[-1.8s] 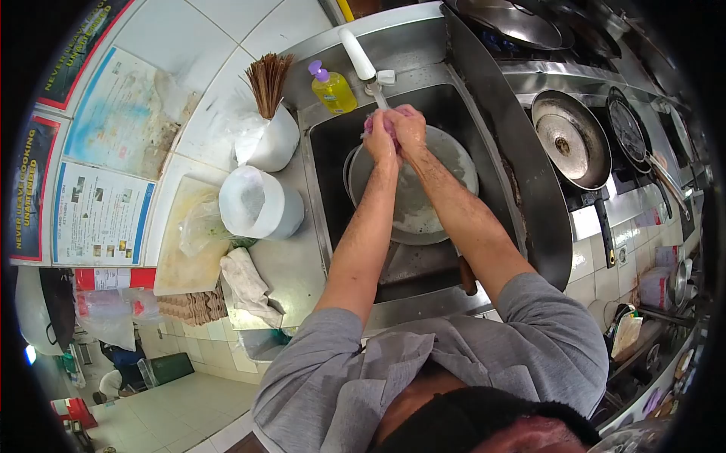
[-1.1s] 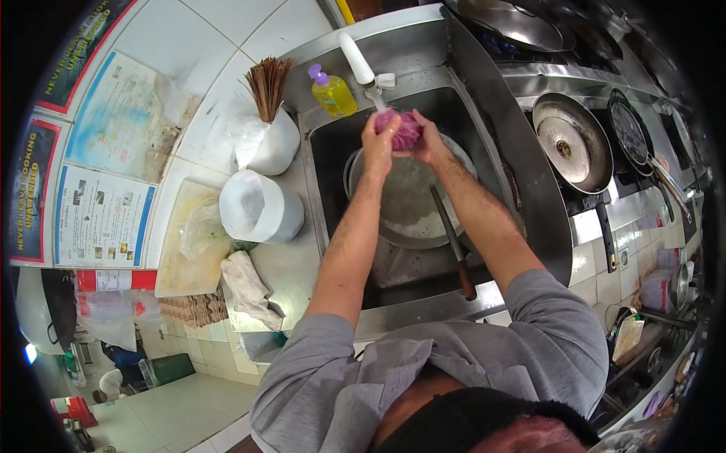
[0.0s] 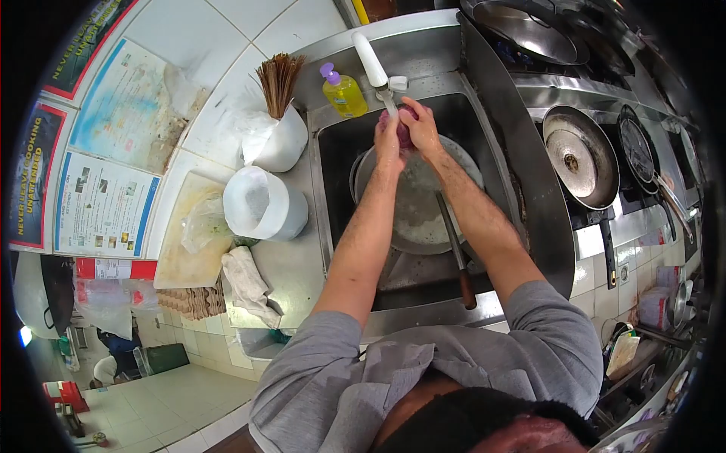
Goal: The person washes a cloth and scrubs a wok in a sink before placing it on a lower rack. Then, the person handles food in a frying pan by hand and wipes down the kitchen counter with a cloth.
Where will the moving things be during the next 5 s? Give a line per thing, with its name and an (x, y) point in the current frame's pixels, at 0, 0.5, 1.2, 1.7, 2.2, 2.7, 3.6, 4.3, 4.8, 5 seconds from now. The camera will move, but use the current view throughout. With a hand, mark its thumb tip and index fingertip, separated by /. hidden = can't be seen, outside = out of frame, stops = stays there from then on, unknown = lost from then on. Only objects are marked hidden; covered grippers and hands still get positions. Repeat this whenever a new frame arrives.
pink cloth: (403, 127) (401, 129) (400, 139) (400, 119) (400, 132) (420, 122) (402, 135) (394, 126) (405, 140) (403, 129)
left hand: (393, 112)/(395, 115) (373, 118)/(385, 118) (376, 116)/(385, 115) (419, 109)/(401, 105) (390, 113)/(404, 112) (432, 118)/(401, 95) (385, 116)/(404, 115) (383, 108)/(385, 112) (386, 117)/(401, 113) (392, 111)/(382, 110)
right hand: (402, 112)/(406, 102) (417, 106)/(424, 108) (393, 140)/(392, 122) (404, 103)/(397, 106) (397, 115)/(400, 114) (438, 97)/(408, 99) (397, 108)/(393, 107) (401, 107)/(393, 116) (402, 116)/(408, 110) (424, 110)/(416, 109)

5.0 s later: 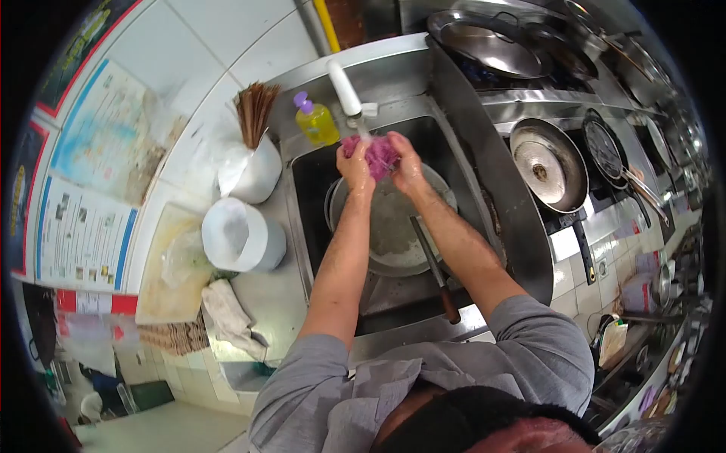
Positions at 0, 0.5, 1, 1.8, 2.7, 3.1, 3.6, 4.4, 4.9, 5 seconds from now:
pink cloth: (377, 155) (377, 145) (375, 164) (372, 147) (376, 150) (370, 144) (376, 158) (345, 169) (340, 178) (333, 184)
left hand: (365, 138)/(356, 137) (370, 127)/(362, 136) (359, 141)/(372, 141) (359, 130)/(363, 139) (391, 147)/(363, 134) (358, 132)/(365, 138) (360, 139)/(370, 141) (356, 161)/(337, 148) (316, 170)/(318, 168) (299, 179)/(318, 170)
right hand: (396, 135)/(388, 134) (374, 136)/(369, 137) (367, 149)/(370, 144) (370, 138)/(369, 140) (390, 125)/(365, 136) (370, 135)/(369, 139) (373, 130)/(365, 134) (362, 128)/(357, 142) (330, 168)/(334, 161) (328, 175)/(332, 164)

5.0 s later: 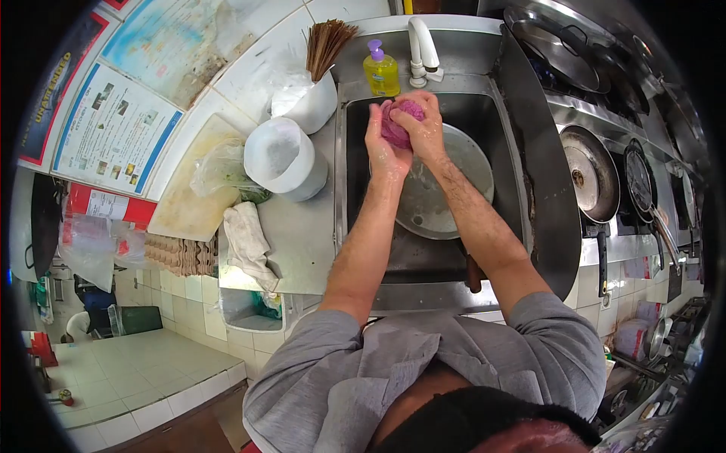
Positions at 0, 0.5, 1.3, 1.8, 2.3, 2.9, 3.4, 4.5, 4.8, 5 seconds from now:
pink cloth: (399, 122) (387, 155) (386, 219) (403, 222) (414, 167) (343, 233) (410, 218) (540, 346) (560, 401) (564, 409)
left hand: (369, 108)/(388, 106) (382, 121)/(397, 122) (426, 199)/(427, 213) (410, 171)/(419, 185) (427, 187)/(401, 144) (395, 179)/(400, 160) (425, 204)/(421, 221) (540, 342)/(553, 324) (548, 407)/(566, 391) (569, 404)/(571, 399)
right hand: (397, 112)/(402, 104) (380, 163)/(378, 151) (389, 244)/(384, 238) (394, 217)/(391, 217) (429, 133)/(430, 130) (358, 247)/(353, 236) (384, 266)/(379, 261) (547, 357)/(552, 344) (566, 412)/(562, 401) (560, 423)/(555, 418)

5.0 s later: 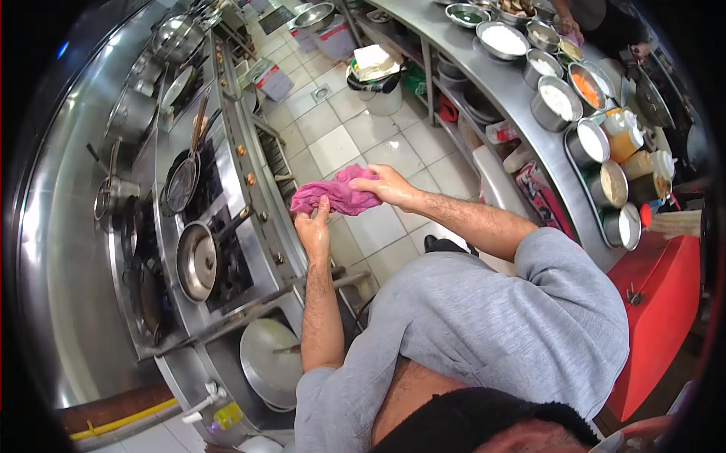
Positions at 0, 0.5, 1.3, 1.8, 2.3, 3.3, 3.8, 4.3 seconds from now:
pink cloth: (337, 194) (369, 106) (287, 46) (299, 22) (321, 23) (351, 31) hidden hidden
left hand: (325, 197)/(323, 194) (310, 86)/(318, 88) (278, 30)/(283, 33) (272, 2)/(281, 1) (302, 22)/(312, 25) (345, 22)/(354, 22) (388, 49)/(390, 52) (371, 35)/(372, 39)
right hand: (352, 184)/(360, 184) (399, 94)/(397, 95) (307, 72)/(319, 65) (313, 39)/(311, 42) (335, 6)/(333, 14) (361, 27)/(356, 31) (422, 65)/(424, 69) (359, 21)/(360, 22)

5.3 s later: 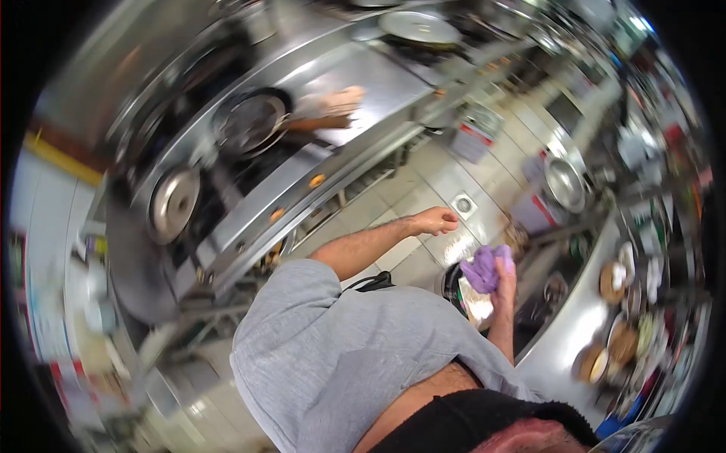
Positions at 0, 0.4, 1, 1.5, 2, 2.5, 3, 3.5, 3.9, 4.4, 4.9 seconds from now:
light purple cloth: (484, 268) (351, 262) (194, 339) (123, 335) (114, 354) (73, 341) (95, 312) (68, 320) (84, 301) (112, 273) (111, 250)
left hand: (455, 226)/(454, 221) (300, 254)/(301, 245) (174, 349)/(177, 339) (146, 342)/(148, 332) (126, 354)/(129, 344) (115, 375)/(117, 368) (115, 372)/(118, 366) (100, 337)/(102, 332) (83, 304)/(83, 289) (108, 282)/(108, 277) (102, 257)/(102, 254)
right hand: (498, 259)/(501, 251) (344, 259)/(342, 240) (180, 333)/(183, 327) (110, 317)/(112, 314) (102, 349)/(104, 345) (60, 319)/(60, 321) (100, 313)/(101, 310) (59, 307)/(59, 308) (77, 291)/(79, 288) (110, 247)/(113, 244) (112, 227)/(116, 231)

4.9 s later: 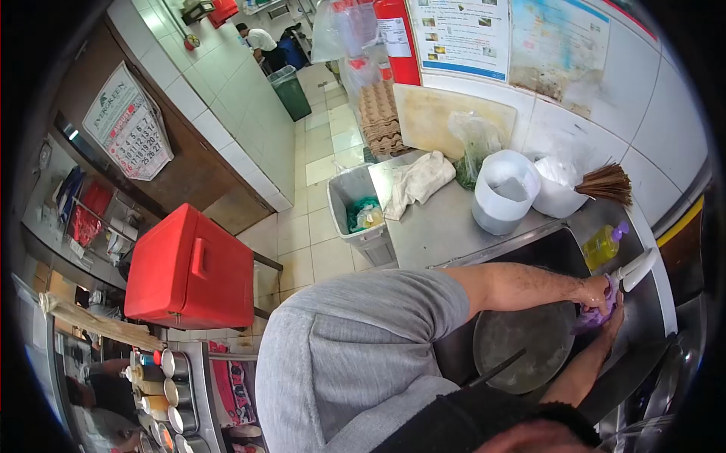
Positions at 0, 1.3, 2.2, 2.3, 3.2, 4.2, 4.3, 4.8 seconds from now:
light purple cloth: (598, 306) (573, 294) (578, 295) (577, 289) (581, 307) (573, 302) (576, 299) (582, 307)
left hand: (601, 315)/(604, 298) (585, 264)/(587, 276) (582, 269)/(589, 298) (583, 269)/(597, 296) (597, 309)/(605, 301) (586, 280)/(587, 292) (594, 282)/(582, 278) (605, 300)/(609, 299)
right hand: (620, 289)/(610, 286) (601, 280)/(596, 276) (599, 287)/(592, 281) (597, 279)/(591, 274) (600, 307)/(589, 290) (584, 296)/(590, 291) (589, 310)/(591, 309) (612, 297)/(608, 288)

